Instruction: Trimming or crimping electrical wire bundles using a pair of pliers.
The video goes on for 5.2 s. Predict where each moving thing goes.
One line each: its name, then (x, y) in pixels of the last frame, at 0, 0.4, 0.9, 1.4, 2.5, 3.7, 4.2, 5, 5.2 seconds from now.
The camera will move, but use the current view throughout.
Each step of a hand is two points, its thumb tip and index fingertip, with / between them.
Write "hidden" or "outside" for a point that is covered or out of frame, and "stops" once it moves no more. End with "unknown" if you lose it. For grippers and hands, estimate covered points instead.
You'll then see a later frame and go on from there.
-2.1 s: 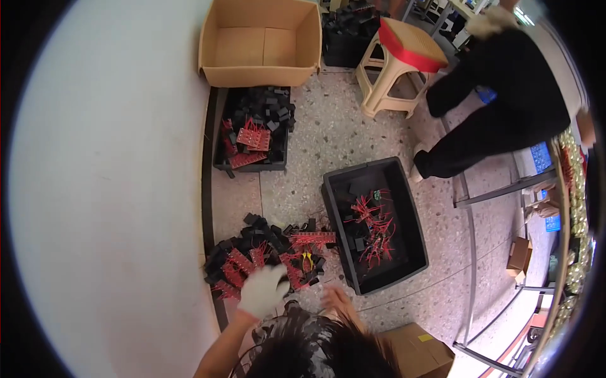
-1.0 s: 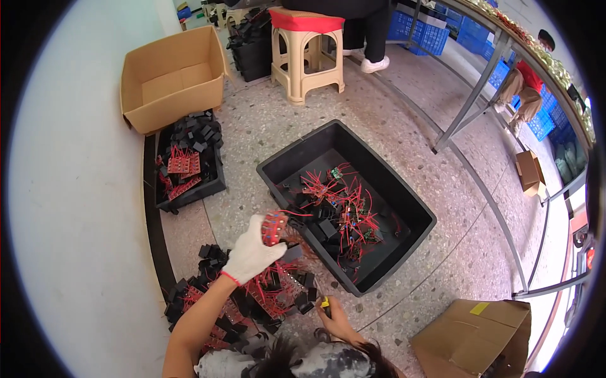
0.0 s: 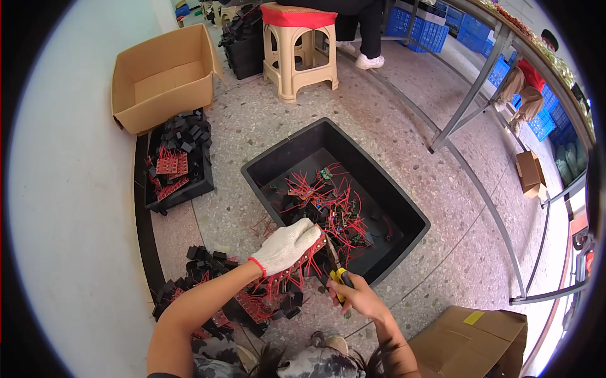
yellow-handled pliers: (338, 270) (332, 277) (332, 281) (326, 285) (322, 289) (328, 289) (332, 290) stops
red circuit board strip with wires: (298, 258) (297, 258) (298, 263) (296, 264) (302, 261) (305, 260) (312, 257) (322, 248) (324, 247)
left hand: (316, 230)/(308, 236) (315, 226)/(306, 231) (320, 229)/(310, 239) (320, 227)/(310, 236) (326, 220)/(320, 231) (327, 222)/(318, 233) (330, 222)/(325, 235) (327, 219)/(319, 232) (329, 217)/(321, 232)
right hand: (330, 283)/(329, 285) (326, 291)/(320, 284) (325, 294)/(323, 290) (322, 296)/(315, 294) (321, 303)/(314, 299) (325, 302)/(319, 297) (329, 306)/(320, 304) (334, 298)/(323, 298) (328, 304)/(321, 297)

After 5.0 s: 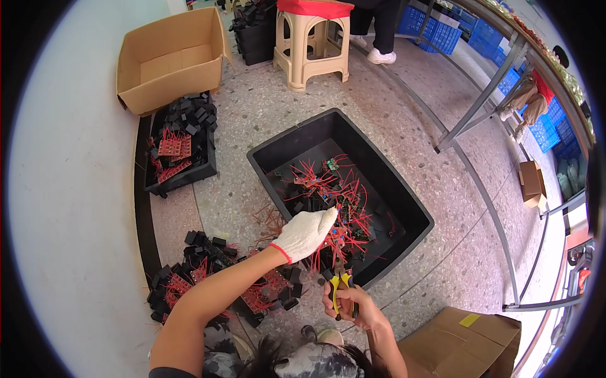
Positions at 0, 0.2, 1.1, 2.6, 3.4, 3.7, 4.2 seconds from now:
yellow-handled pliers: (340, 278) (339, 279) (335, 282) (307, 279) (320, 274) (344, 255) (366, 260)
red circuit board strip with wires: (276, 280) (276, 280) (276, 280) (276, 280) (272, 253) (301, 243) (326, 241)
left hand: (335, 210)/(325, 223) (338, 208)/(327, 223) (341, 208)/(328, 226) (213, 305)/(208, 297) (271, 237)/(257, 207) (325, 211)/(320, 217) (356, 210)/(342, 217)
right hand: (336, 292)/(325, 290) (330, 296)/(322, 289) (330, 297)/(323, 292) (307, 290)/(311, 283) (317, 292)/(309, 277) (337, 274)/(331, 259) (360, 277)/(355, 271)

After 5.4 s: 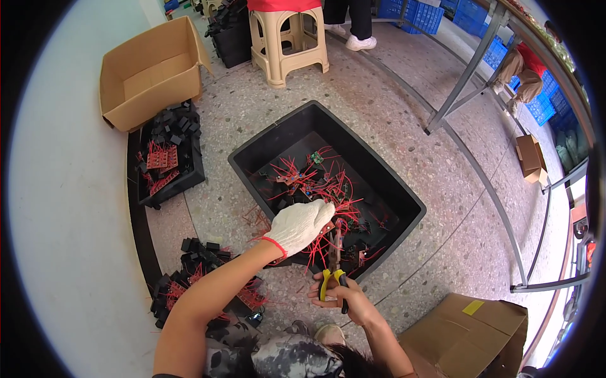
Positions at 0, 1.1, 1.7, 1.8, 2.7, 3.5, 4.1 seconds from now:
yellow-handled pliers: (333, 270) (337, 271) (341, 272) (338, 273) (343, 275) (346, 275) (341, 276)
red circuit board strip with wires: (307, 243) (309, 244) (317, 242) (317, 242) (325, 239) (327, 237) (328, 234)
right hand: (330, 289)/(317, 276) (330, 287)/(324, 281) (338, 283)/(329, 281) (334, 286)/(324, 282) (338, 288)/(329, 285) stops

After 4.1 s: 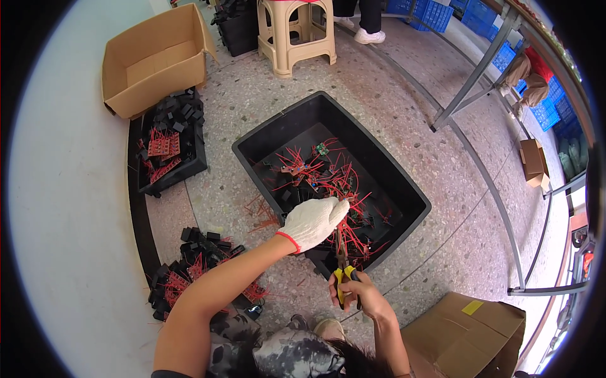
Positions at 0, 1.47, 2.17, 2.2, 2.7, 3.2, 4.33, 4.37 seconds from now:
left hand: (345, 205)/(331, 216) (330, 205)/(323, 217) (334, 203)/(322, 219) (335, 204)/(322, 219) (330, 197)/(322, 217) (337, 197)/(325, 217) stops
right hand: (341, 284)/(332, 281) (340, 282)/(330, 278) (334, 288)/(331, 277) (334, 288)/(331, 276) (343, 293)/(324, 280) (339, 287)/(333, 275) (341, 280)/(331, 271) (345, 277)/(333, 268)

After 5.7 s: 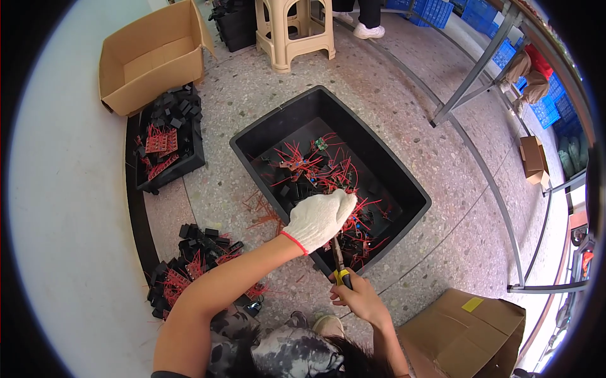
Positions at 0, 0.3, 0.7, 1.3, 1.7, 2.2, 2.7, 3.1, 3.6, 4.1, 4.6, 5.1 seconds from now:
yellow-handled pliers: (341, 270) (342, 270) (359, 255) (334, 299) (318, 300) (305, 295) (333, 262) (355, 250) (360, 247) (365, 252) (360, 250) (356, 254)
red circuit board strip with wires: (254, 288) (254, 288) (254, 288) (254, 288) (248, 284) (252, 272) (300, 227) (323, 222) (321, 218) (325, 219) (332, 222) (334, 221)
left hand: (354, 198)/(338, 205) (347, 193)/(348, 196) (343, 193)/(334, 186) (236, 291)/(253, 275) (249, 279)/(235, 270) (250, 263)/(244, 258) (305, 202)/(297, 216) (344, 195)/(332, 204) (337, 183)/(327, 197) (333, 183)/(335, 196) (348, 195)/(338, 206) (351, 193)/(337, 207)
right hand: (337, 286)/(331, 278) (340, 285)/(327, 283) (369, 268)/(343, 249) (320, 316)/(323, 304) (306, 313)/(303, 307) (299, 309)/(294, 303) (318, 272)/(317, 265) (346, 258)/(339, 264) (352, 255)/(339, 253) (354, 264)/(346, 255) (352, 262)/(346, 258) (349, 265)/(341, 263)

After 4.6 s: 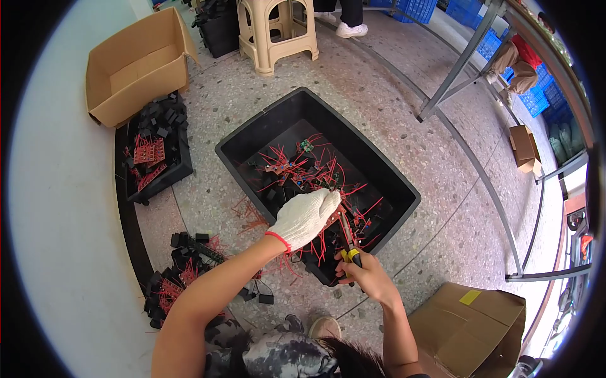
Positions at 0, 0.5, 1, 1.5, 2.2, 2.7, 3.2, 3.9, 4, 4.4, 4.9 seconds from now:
yellow-handled pliers: (351, 250) (348, 255) (345, 260) (356, 253) (347, 267) (349, 268) (339, 270) (343, 267) (343, 267) (336, 272) (340, 274)
red circuit board strip with wires: (321, 224) (323, 222) (323, 225) (322, 233) (323, 230) (324, 233) (320, 234) (326, 230) (328, 228) (329, 228) (334, 230)
left hand: (336, 196)/(326, 208) (338, 193)/(326, 208) (337, 191)/(329, 210) (326, 199)/(313, 204) (330, 201)/(320, 213) (335, 206)/(324, 217) (333, 206)/(326, 219) (330, 200)/(323, 198) (325, 205)/(317, 202) (324, 207)/(319, 220) (328, 208)/(322, 221)
right hand: (344, 263)/(338, 259) (341, 266)/(333, 265) (338, 272)/(331, 272) (354, 262)/(358, 263) (341, 277)/(332, 274) (346, 281)/(337, 284) (337, 282)/(326, 283) (338, 281)/(333, 281) (336, 281)/(331, 281) (336, 286)/(323, 286) (339, 288)/(323, 288)

